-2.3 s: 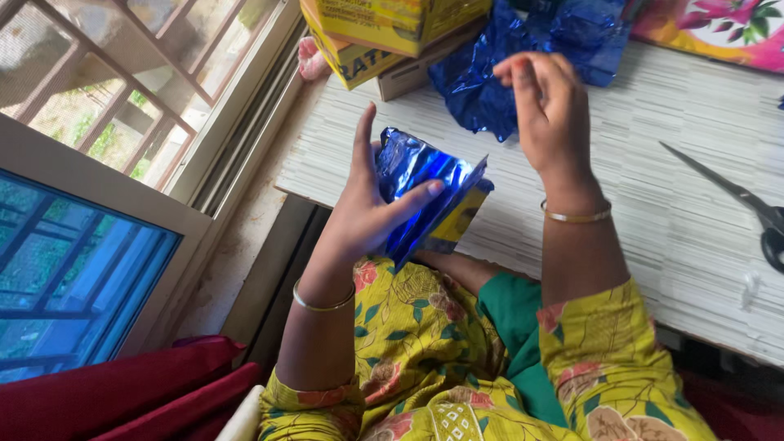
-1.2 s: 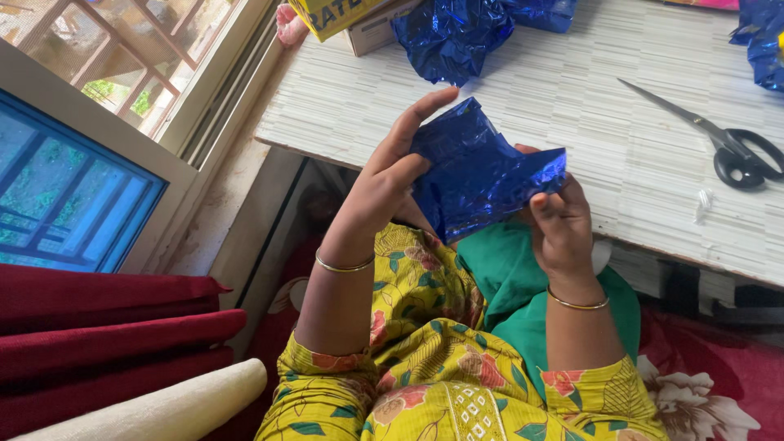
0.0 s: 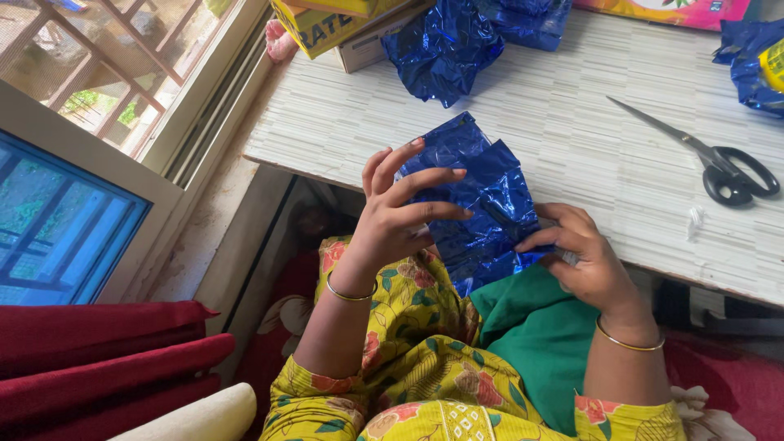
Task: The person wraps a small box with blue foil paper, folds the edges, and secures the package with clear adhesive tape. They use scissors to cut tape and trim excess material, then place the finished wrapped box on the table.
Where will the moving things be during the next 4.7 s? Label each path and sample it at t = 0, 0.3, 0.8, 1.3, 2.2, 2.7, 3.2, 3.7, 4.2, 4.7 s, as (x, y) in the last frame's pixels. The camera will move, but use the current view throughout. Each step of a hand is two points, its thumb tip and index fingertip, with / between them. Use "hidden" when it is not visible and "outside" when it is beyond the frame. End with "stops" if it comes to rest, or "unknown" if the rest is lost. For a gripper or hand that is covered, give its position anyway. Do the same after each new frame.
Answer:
small box wrapped in blue foil: (475, 198) (470, 200) (461, 179) (463, 174) (461, 171) (497, 158) (486, 154) (485, 144) stops
left hand: (430, 231)/(462, 217) (444, 234)/(434, 164) (449, 276)/(395, 148) (455, 233)/(396, 144) (452, 231)/(397, 143) (471, 153)/(473, 138) (488, 230)/(492, 167) (478, 207)/(496, 181) (474, 209)/(499, 189) (500, 194)/(512, 144)
right hand: (542, 266)/(524, 245) (514, 244)/(526, 240) (482, 227)/(512, 227) (490, 233)/(512, 225) (444, 244)/(487, 186) (498, 217)/(494, 174) (512, 196)/(495, 179) (510, 202)/(508, 202) (503, 211)/(509, 210) (504, 207)/(509, 206)

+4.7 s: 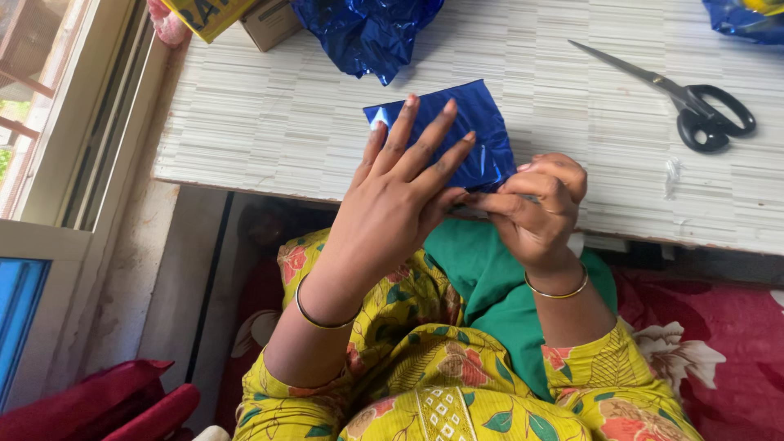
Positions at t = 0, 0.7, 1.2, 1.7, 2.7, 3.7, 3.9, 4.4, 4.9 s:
small box wrapped in blue foil: (446, 137) (460, 122) (459, 89) (459, 76) (555, 3) outside outside outside outside
black-handled scissors: (677, 94) (676, 70) (747, 79) stops
left hand: (463, 195)/(469, 134) (463, 173)/(490, 114) (460, 135)/(491, 93) (447, 130)/(509, 98) (558, 39)/(600, 7) (576, 31)/outside (574, 28)/outside (572, 25)/outside (577, 25)/outside
right hand: (470, 202)/(476, 202) (651, 84)/(646, 71) (549, 102)/(533, 110) (544, 111)/(539, 102) (608, 87)/(607, 78) (611, 105)/(613, 102) (622, 91)/(611, 87) (630, 86)/(624, 77) (609, 103)/(617, 92)

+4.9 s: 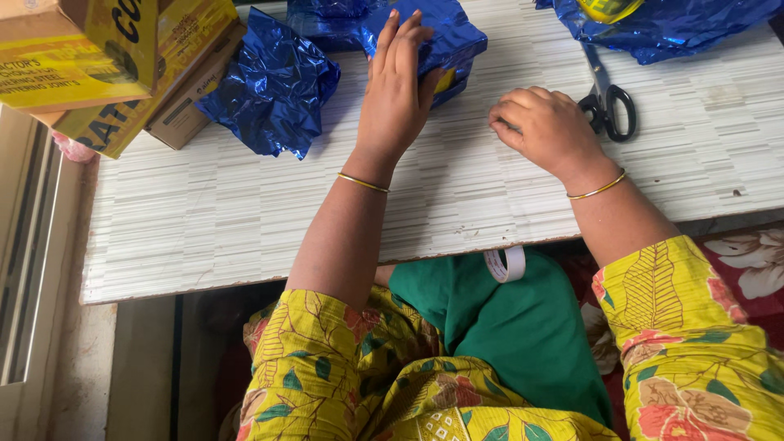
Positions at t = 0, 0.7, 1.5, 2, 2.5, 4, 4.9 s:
small box wrapped in blue foil: (431, 47) (431, 50) (483, 55) (512, 86) (517, 96) (515, 105) (516, 110)
left hand: (439, 68)/(427, 27) (438, 73)/(428, 45) (488, 91)/(485, 59) (513, 133)/(515, 100) (520, 145)/(519, 109) (517, 152)/(498, 80) (514, 156)/(500, 70)
right hand: (492, 126)/(496, 115) (498, 133)/(494, 118) (521, 135)/(528, 133) (527, 128)/(530, 130) (529, 131)/(532, 136) (536, 120)/(540, 121) (529, 99)/(558, 43)

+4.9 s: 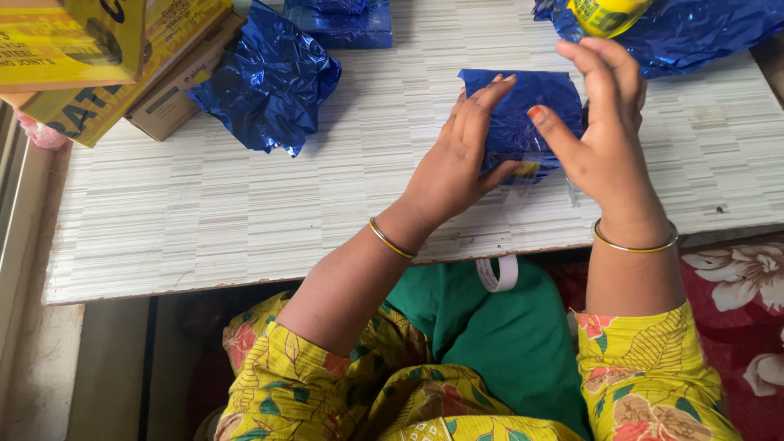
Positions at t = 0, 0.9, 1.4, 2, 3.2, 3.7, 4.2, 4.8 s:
small box wrapped in blue foil: (521, 123) (532, 130) (535, 134) (542, 160) (535, 160) (537, 163) (531, 161) (509, 172)
roll of clear tape: (496, 273) (496, 273) (496, 273) (496, 273) (496, 273) (496, 273) (509, 293) (526, 289)
strip of clear tape: (527, 165) (539, 158) (538, 158) (549, 176) hidden hidden hidden hidden
left hand: (515, 168)/(508, 81) (504, 202)/(476, 65) (505, 194)/(461, 67) (512, 210)/(460, 82) (550, 235)/(557, 130) (487, 181)/(575, 143) (492, 214)/(549, 128) (489, 221)/(521, 121)
right hand: (533, 112)/(566, 58) (507, 179)/(643, 117) (503, 183)/(640, 127) (535, 230)/(570, 159) (531, 202)/(585, 136) (567, 223)/(608, 175) (542, 341)/(511, 342) (538, 315)/(513, 310)

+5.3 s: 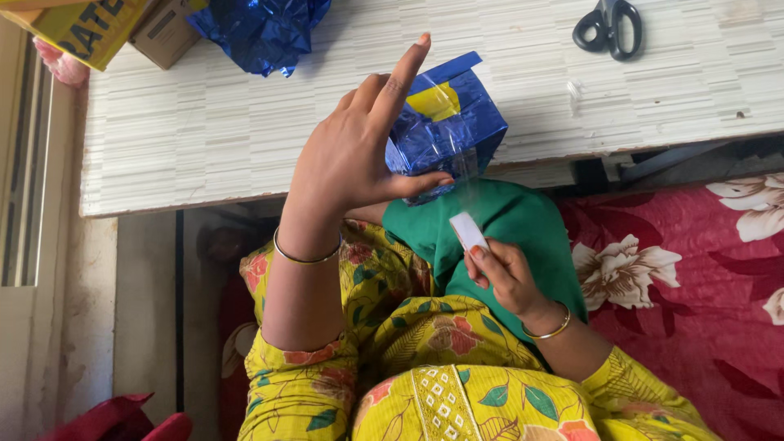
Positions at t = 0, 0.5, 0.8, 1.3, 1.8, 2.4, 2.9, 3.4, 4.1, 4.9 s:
small box wrapped in blue foil: (443, 125) (433, 133) (426, 124) (414, 118) (416, 120) (424, 132) (428, 113) (421, 113) (421, 95) (383, 113)
roll of clear tape: (469, 234) (445, 208) (440, 202) (438, 209) (441, 212) (448, 243) (457, 219) (439, 207) (443, 206) (414, 210)
left hand: (453, 186)/(416, 39) (442, 189)/(396, 47) (425, 160)/(378, 31) (390, 75)/(357, 80) (422, 196)/(412, 75) (441, 175)/(411, 39) (410, 63)/(402, 48) (385, 27)/outside (444, 149)/(386, 47) (416, 222)/(379, 202)
right hand: (480, 249)/(477, 272) (454, 210)/(443, 232) (445, 197)/(435, 218) (453, 186)/(443, 225) (454, 196)/(444, 229) (464, 242)/(458, 268) (477, 223)/(465, 251) (452, 199)/(444, 227) (467, 211)/(452, 236) (435, 240)/(427, 220)

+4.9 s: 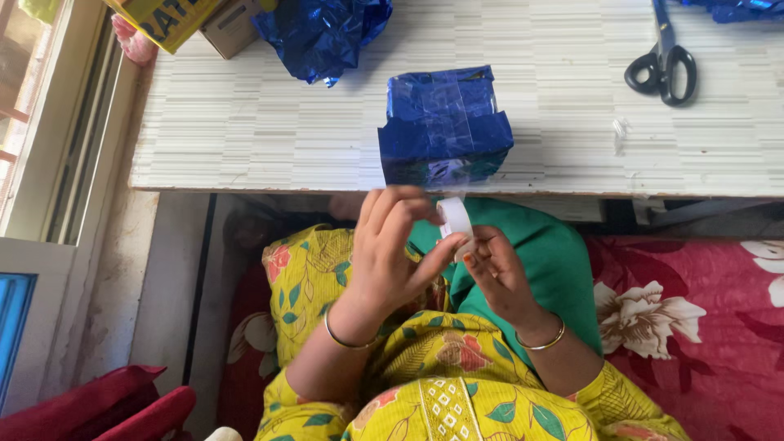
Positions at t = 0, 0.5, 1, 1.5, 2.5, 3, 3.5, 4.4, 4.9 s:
black-handled scissors: (664, 49) (664, 49) (669, 60) (693, 219) (750, 137) (726, 102) stops
roll of clear tape: (454, 227) (461, 230) (452, 235) (446, 248) (464, 269) (453, 261) (483, 256) (554, 216) (544, 226)
left hand: (460, 238)/(428, 215) (457, 258)/(447, 218) (458, 258)/(459, 211) (454, 238)/(460, 228) (476, 256)/(479, 254) (461, 256)/(461, 255) (496, 258)/(494, 253) (552, 257)/(532, 236) (534, 251)/(527, 228)
right hand: (468, 258)/(461, 238) (561, 193)/(551, 190) (643, 89)/(688, 81) (690, 276)/(694, 232) (708, 204)/(713, 170) (455, 165)/(470, 103) (506, 252)/(510, 231) (581, 48)/(596, 42) unknown

